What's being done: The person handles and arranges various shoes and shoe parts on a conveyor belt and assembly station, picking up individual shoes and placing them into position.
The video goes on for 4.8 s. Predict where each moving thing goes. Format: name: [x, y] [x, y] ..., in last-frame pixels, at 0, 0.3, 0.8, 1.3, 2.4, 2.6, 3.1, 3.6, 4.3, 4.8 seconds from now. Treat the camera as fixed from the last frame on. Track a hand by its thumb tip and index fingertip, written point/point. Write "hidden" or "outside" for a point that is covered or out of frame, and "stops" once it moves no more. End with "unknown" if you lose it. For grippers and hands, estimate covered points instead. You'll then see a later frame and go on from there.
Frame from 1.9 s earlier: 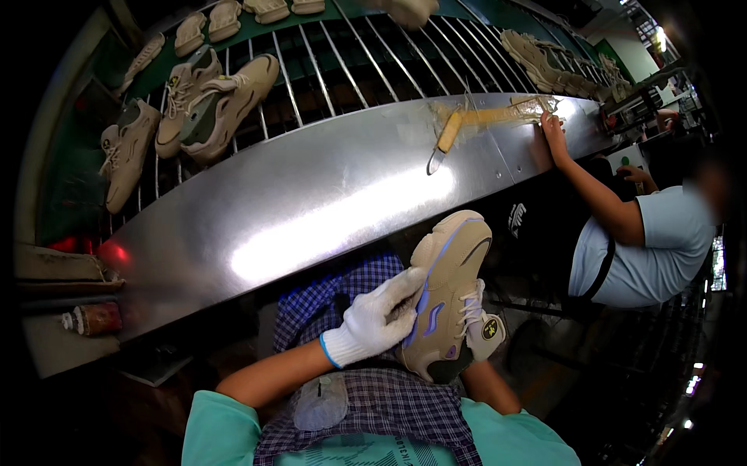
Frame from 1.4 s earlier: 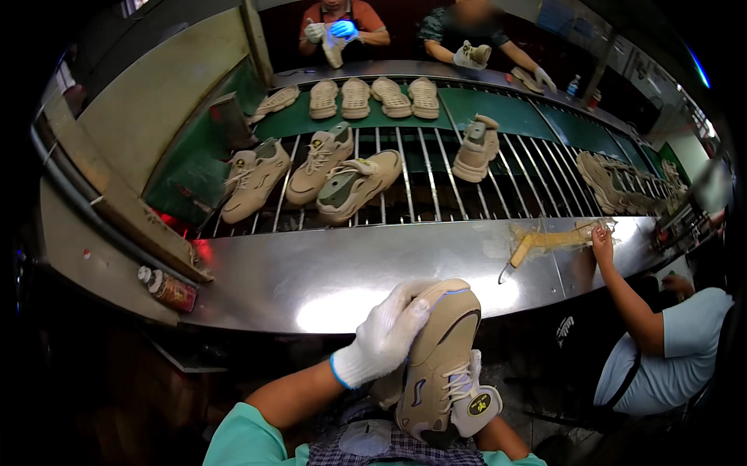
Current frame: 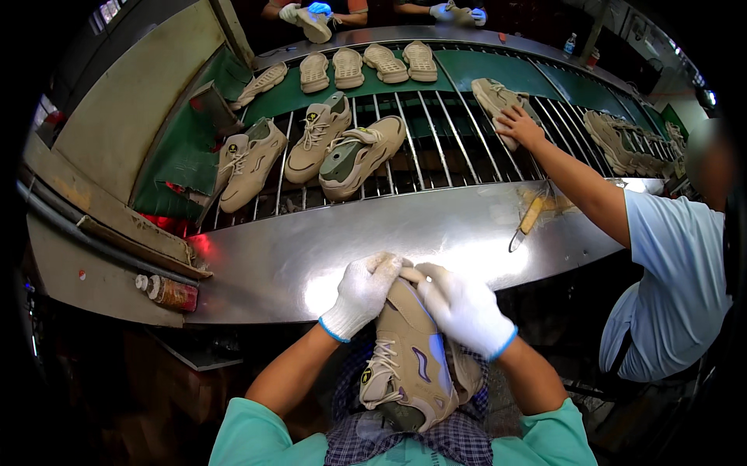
beige sneaker with sole: [414, 353] [407, 362] [408, 363] [401, 364] [396, 358] [400, 358] [400, 339] [399, 353] [402, 354] [400, 347]
left hand: [397, 258]/[408, 266] [406, 276]/[404, 274] [412, 279]/[399, 282] [411, 271]/[403, 271] [356, 281]/[382, 272] [349, 299]/[379, 295] [366, 369]/[359, 306] [379, 376]/[379, 314] [393, 399]/[385, 347] [396, 395]/[373, 363]
right hand: [429, 283]/[429, 268] [447, 365]/[450, 306] [431, 323]/[429, 277] [435, 360]/[423, 324] [382, 326]/[397, 273] [391, 371]/[413, 274] [436, 326]/[418, 315] [453, 340]/[444, 316] [406, 416]/[423, 367] [401, 405]/[419, 349]

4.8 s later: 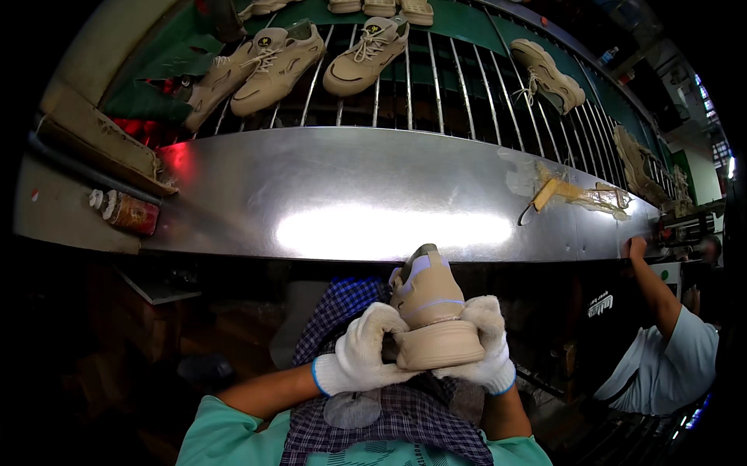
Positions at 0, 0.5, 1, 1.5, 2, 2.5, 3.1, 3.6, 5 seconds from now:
beige sneaker with sole: [433, 311] [438, 316] [447, 307] [406, 179] [355, 129] [371, 126] [409, 102] [400, 182] [340, 188]
left hand: [419, 365]/[402, 327] [424, 367]/[403, 325] [414, 367]/[406, 274] [380, 163]/[352, 80] [344, 97]/[297, 53] [367, 118]/[302, 54] [411, 169]/[389, 55] [435, 257]/[460, 234] [340, 264]/[358, 248]
right hand: [426, 377]/[460, 316] [438, 379]/[465, 308] [430, 365]/[433, 315] [441, 167]/[428, 150] [407, 142]/[401, 124] [423, 81]/[430, 66] [462, 62]/[474, 50] [480, 185]/[497, 174] [343, 175]/[372, 160]

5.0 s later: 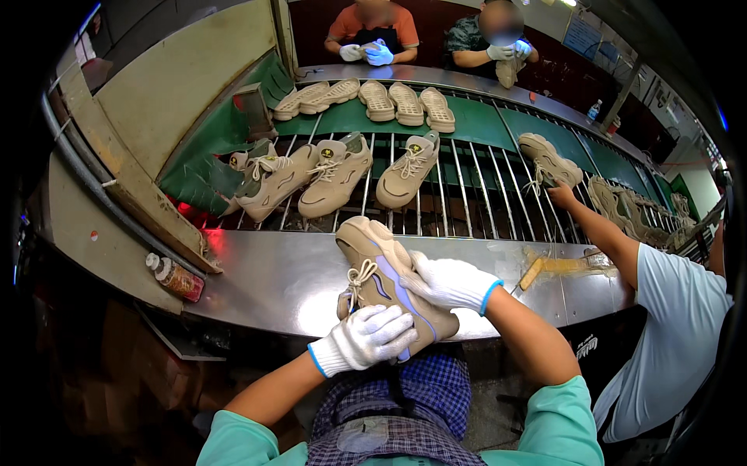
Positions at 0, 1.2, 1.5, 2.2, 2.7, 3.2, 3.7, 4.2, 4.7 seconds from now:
beige sneaker with sole: [391, 285] [451, 244] [508, 190] stops
beige rubber sole: [300, 100] [300, 100] [300, 100] [300, 100] [300, 100] [300, 100] [317, 90] [309, 77] [269, 141]
beige rubber sole: [330, 96] [330, 96] [330, 96] [330, 96] [330, 96] [330, 96] [339, 93] [343, 79] [320, 140]
left hand: [397, 347]/[413, 334] [324, 302]/[313, 271] [303, 274]/[291, 256] [296, 165]/[291, 138] [293, 127]/[288, 110] [266, 125]/[265, 114] [305, 106]/[312, 96] [318, 109]/[320, 90] [282, 201]/[277, 177]
right hand: [402, 279]/[419, 264] [480, 257]/[453, 253] [502, 210]/[514, 198] [360, 213]/[357, 206] [342, 227]/[337, 217] [335, 236]/[334, 227] [331, 233]/[328, 226] [324, 234]/[322, 227] [337, 214]/[335, 212]

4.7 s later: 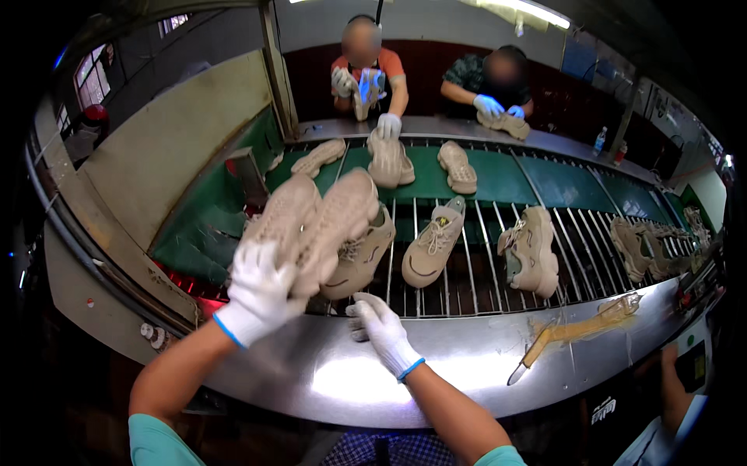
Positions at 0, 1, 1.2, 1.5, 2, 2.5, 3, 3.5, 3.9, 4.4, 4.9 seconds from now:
beige rubber sole: [278, 224] [284, 286] [273, 267] [276, 237] [280, 220] [274, 212] [247, 252] [215, 334] stops
beige rubber sole: [335, 228] [353, 290] [350, 294] [338, 302] [327, 308] [316, 301] [324, 294] [304, 354] [305, 368] stops
beige laced shoe upper: [255, 252] [255, 252] [255, 252] [255, 252] [255, 252] [255, 252] [255, 252] [255, 252] [255, 252] [255, 252] [276, 251]
left hand: [297, 293]/[290, 270] [278, 348]/[285, 345] [266, 331]/[274, 329] [270, 288]/[281, 282] [278, 257]/[288, 249] [271, 249]/[281, 241] [240, 309]/[250, 306] [257, 395]/[246, 379] [293, 369]/[281, 349] [290, 381]/[284, 364] [293, 381]/[291, 365]
right hand: [357, 302]/[354, 296] [363, 303]/[370, 283] [361, 303]/[367, 282] [348, 313]/[356, 292] [335, 323]/[347, 299] [326, 317]/[338, 291] [335, 302]/[349, 280] [314, 357]/[329, 334] [343, 325]/[358, 296] [289, 294]/[280, 252] [248, 291]/[234, 278]

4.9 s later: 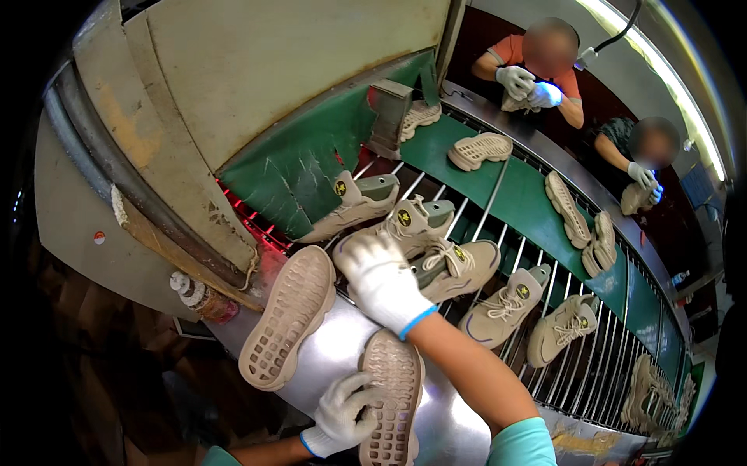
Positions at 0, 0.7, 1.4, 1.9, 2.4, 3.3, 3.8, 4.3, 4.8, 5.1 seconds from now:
beige rubber sole: [390, 398] [389, 382] [385, 395] [394, 386] [381, 384] outside outside outside outside outside
beige laced shoe upper: [399, 231] [473, 186] [509, 204] stops
beige laced shoe upper: [455, 269] [455, 269] [434, 273] [485, 461] [416, 465] outside outside outside outside outside
left hand: [371, 409]/[379, 395] [370, 406]/[377, 392] [359, 396]/[368, 386] [380, 366]/[374, 335] [404, 328]/[414, 317] outside outside outside outside outside/[441, 460]
right hand: [354, 277]/[343, 252] [507, 153]/[509, 132] [470, 222]/[458, 230] outside/[509, 460] outside outside outside outside outside outside

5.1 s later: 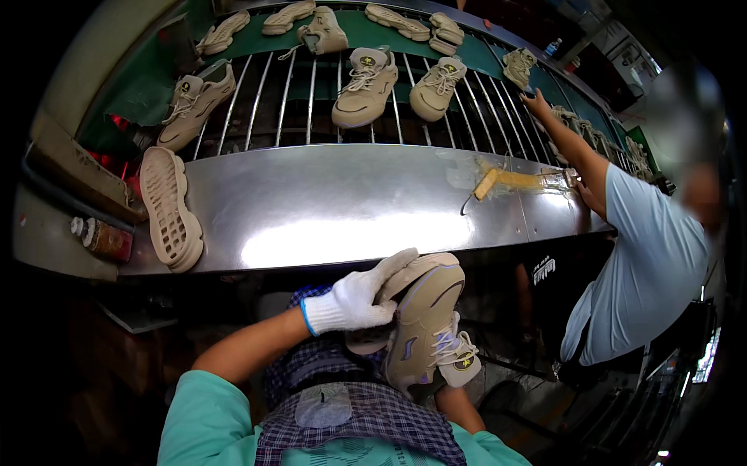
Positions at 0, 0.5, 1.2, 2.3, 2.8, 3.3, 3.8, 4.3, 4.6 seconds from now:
beige rubber sole: [399, 285] [405, 295] [404, 301] [360, 296] [359, 290] [354, 284] [367, 315] [353, 284] [361, 310]
beige laced shoe upper: [427, 326] [431, 334] [432, 331] [323, 328] [322, 318] [317, 320] [316, 317] [319, 325] [314, 321]
left hand: [390, 305]/[405, 255] [398, 319]/[418, 274] [400, 342]/[407, 273] [302, 217]/[325, 219] [303, 221]/[322, 218] [301, 215]/[316, 217] [304, 216]/[320, 210] [341, 240]/[338, 237] [332, 232]/[331, 224]
right hand: [429, 300]/[401, 298] [424, 312]/[395, 310] [422, 307]/[392, 306] [388, 371]/[387, 318] [374, 373]/[385, 318] [368, 332]/[375, 306] [321, 240]/[324, 222] [357, 333]/[364, 280] [352, 283]/[356, 244]

